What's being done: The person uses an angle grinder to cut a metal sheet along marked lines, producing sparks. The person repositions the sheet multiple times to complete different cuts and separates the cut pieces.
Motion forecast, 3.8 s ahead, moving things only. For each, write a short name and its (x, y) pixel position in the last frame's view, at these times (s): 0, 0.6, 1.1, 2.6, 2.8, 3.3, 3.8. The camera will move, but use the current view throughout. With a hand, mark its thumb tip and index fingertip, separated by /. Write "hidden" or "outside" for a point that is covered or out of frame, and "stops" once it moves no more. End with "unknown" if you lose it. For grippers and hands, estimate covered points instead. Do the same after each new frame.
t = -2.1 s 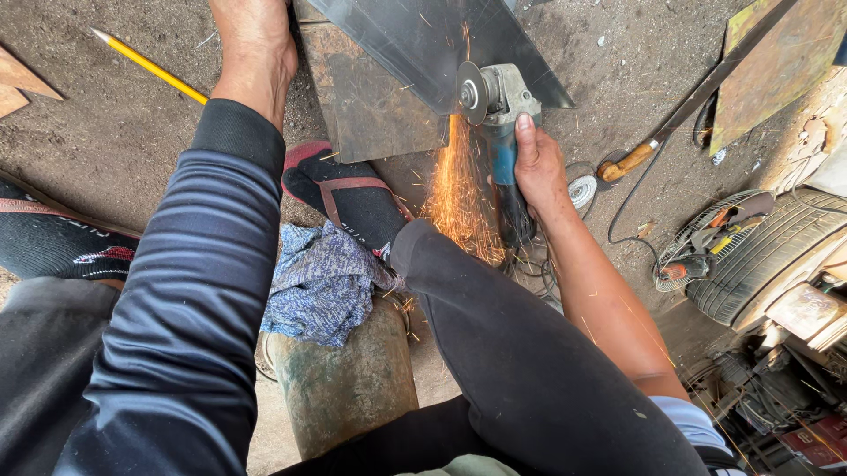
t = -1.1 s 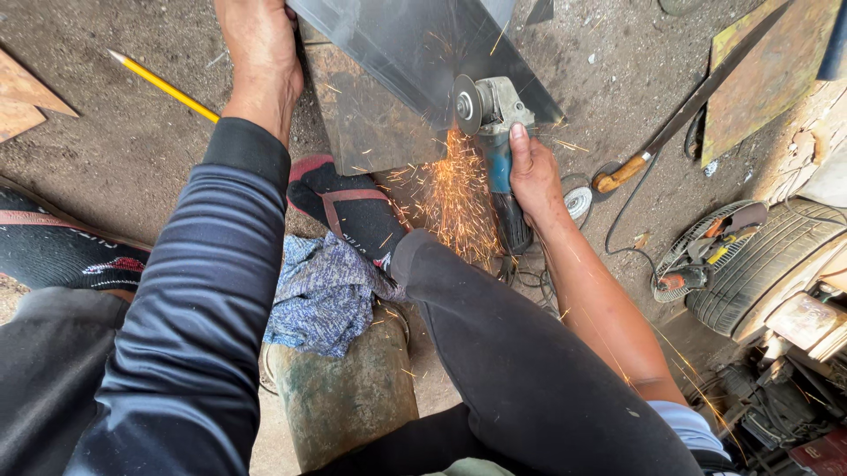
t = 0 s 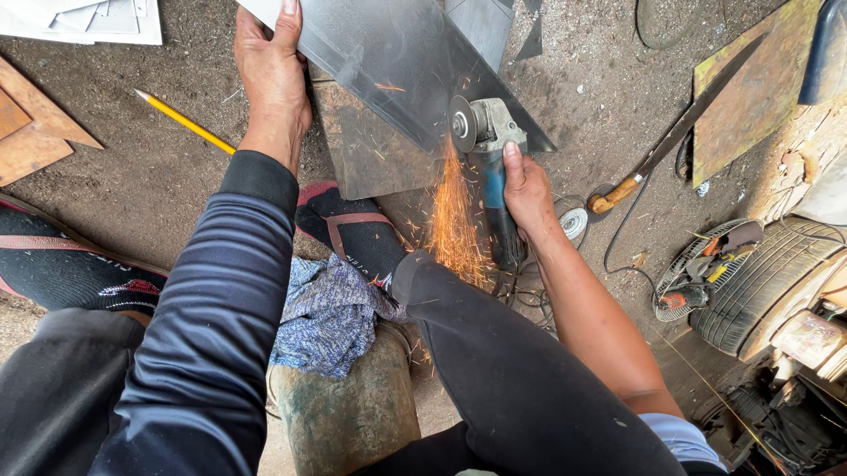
blue and grey angle grinder: (495, 172) (493, 176) (491, 174) (492, 143) (489, 129) (486, 122) (486, 121)
long grey metal sheet: (390, 50) (388, 54) (388, 51) (120, 73) stops
left hand: (289, 4)/outside (289, 7)/outside (289, 7)/outside (12, 113)/outside stops
right hand: (511, 145)/(499, 172) (506, 150)/(499, 177) (506, 148)/(497, 172) (521, 121)/(496, 143) (516, 103)/(496, 130) (512, 94)/(498, 126) (510, 92)/(500, 126)

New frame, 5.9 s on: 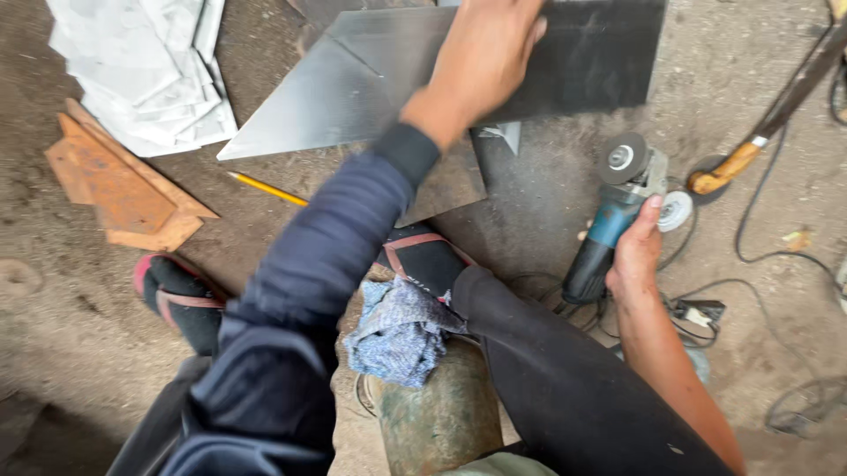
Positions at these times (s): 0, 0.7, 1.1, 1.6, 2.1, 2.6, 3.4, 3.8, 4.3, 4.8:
blue and grey angle grinder: (613, 217) (590, 214) (580, 210) (547, 213) (535, 227) (532, 227) (537, 219) (540, 209) stops
long grey metal sheet: hidden (497, 68) (528, 72) (548, 94) (542, 110) (538, 111) (549, 98) (552, 90) stops
right hand: (661, 198)/(611, 200) (634, 189)/(586, 198) (615, 187)/(579, 196) (574, 191)/(548, 206) (557, 205)/(538, 221) (554, 205)/(537, 222) (557, 199)/(543, 218) (563, 190)/(539, 205) stops

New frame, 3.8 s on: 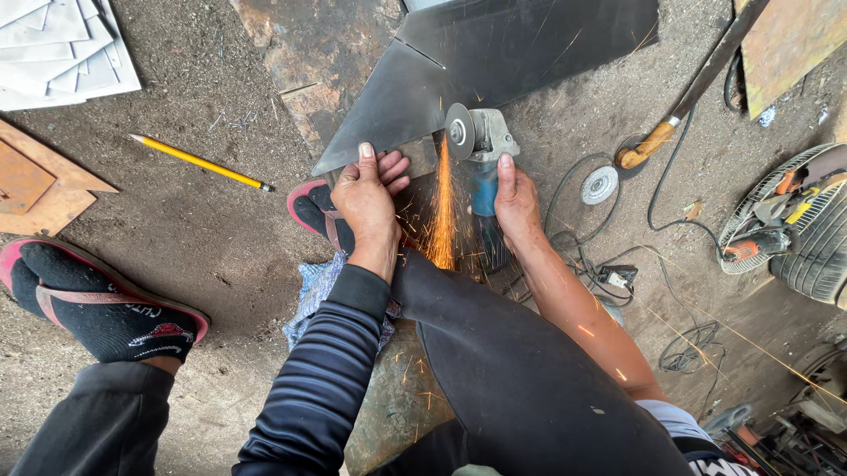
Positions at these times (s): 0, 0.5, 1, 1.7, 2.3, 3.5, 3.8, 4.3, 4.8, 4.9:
blue and grey angle grinder: (486, 180) (486, 182) (487, 180) (486, 176) (487, 171) (488, 165) (487, 164) (488, 157) stops
long grey metal sheet: (500, 56) (501, 54) (504, 56) (505, 51) (506, 46) (508, 44) stops
right hand: (508, 160)/(483, 176) (508, 157)/(484, 170) (508, 158)/(484, 175) (508, 153)/(481, 175) (508, 147)/(482, 166) (509, 141)/(485, 162) (507, 138)/(485, 158) (510, 132)/(486, 147) stops

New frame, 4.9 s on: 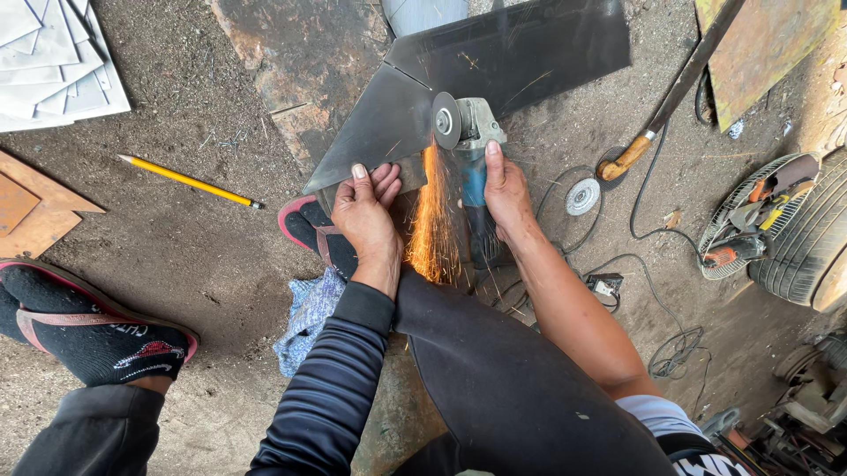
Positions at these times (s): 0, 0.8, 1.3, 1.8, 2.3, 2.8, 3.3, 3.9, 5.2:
blue and grey angle grinder: (474, 169) (473, 168) (472, 166) (472, 162) (471, 158) (471, 157) (470, 159) (503, 174) (545, 195)
long grey metal sheet: (492, 62) (491, 63) (494, 59) (494, 59) (494, 55) (495, 54) (518, 48) (518, 48) (495, 37)
pointed grey metal piece: hidden hidden hidden hidden hidden hidden (379, 126) outside outside
left hand: (356, 168)/(373, 174) (355, 168)/(372, 174) (354, 167)/(372, 175) (354, 169)/(373, 175) (354, 167)/(373, 175) (354, 168)/(372, 174) (351, 167)/(368, 171) outside (374, 14)/(360, 15)
right hand: (495, 146)/(471, 164) (491, 141)/(470, 157) (491, 141)/(472, 163) (492, 138)/(471, 157) (491, 134)/(472, 159) (489, 132)/(470, 158) (491, 133)/(478, 159) (539, 144)/(499, 152) (594, 181)/(538, 176)

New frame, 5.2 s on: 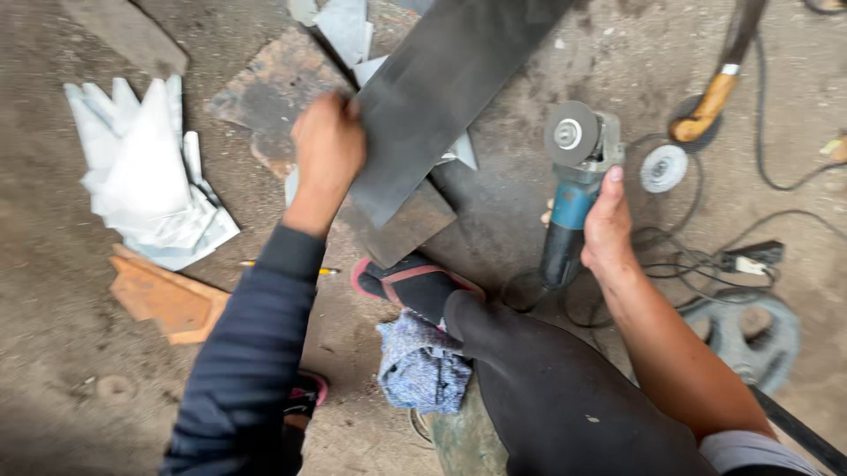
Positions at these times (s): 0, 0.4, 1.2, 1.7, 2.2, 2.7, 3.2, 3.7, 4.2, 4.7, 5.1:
blue and grey angle grinder: (574, 196) (549, 203) (526, 206) (522, 202) (576, 171) (610, 177) (569, 195) (538, 214) (541, 233) (533, 236) (533, 234)
long grey metal sheet: (443, 86) (360, 157) (367, 163) (368, 150) (314, 151) (369, 167) (407, 159) (419, 168) (424, 181) stops
left hand: (355, 108)/(348, 112) (285, 216)/(282, 218) (315, 204)/(313, 205) (315, 210)/(317, 213) (381, 208)/(378, 210) (403, 159)/(393, 160) (341, 213)/(302, 206) (400, 189)/(371, 195) (404, 188)/(377, 191) (402, 188)/(382, 191) (402, 187)/(384, 189)
right hand: (621, 166)/(566, 177) (587, 173)/(542, 183) (545, 180)/(526, 196) (537, 176)/(522, 194) (616, 144)/(578, 147) (662, 155)/(613, 153) (602, 165)/(566, 175) (558, 191)/(533, 202) (538, 215)/(557, 218) (529, 216)/(539, 210) (532, 213)/(547, 214)

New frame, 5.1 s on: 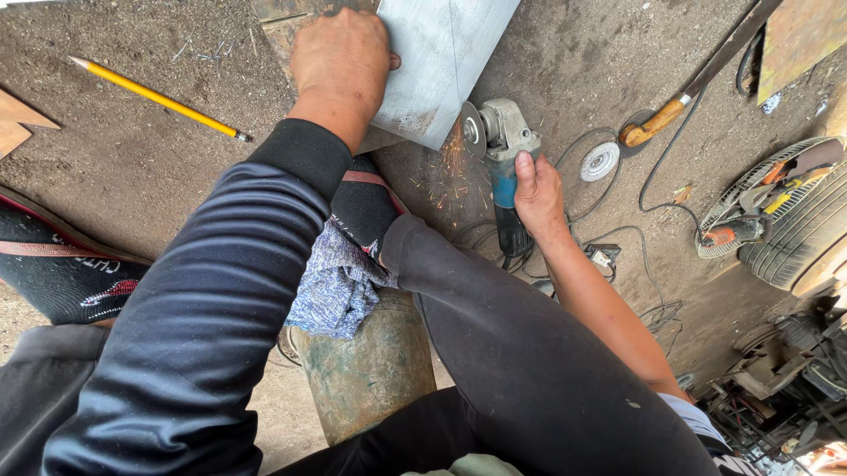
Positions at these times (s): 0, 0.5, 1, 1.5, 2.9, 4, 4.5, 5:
left hand: (392, 54)/(363, 45) (389, 55)/(366, 43) (389, 55)/(365, 44) (390, 57)/(366, 44) (388, 54)/(371, 44) (369, 40)/(365, 31) stops

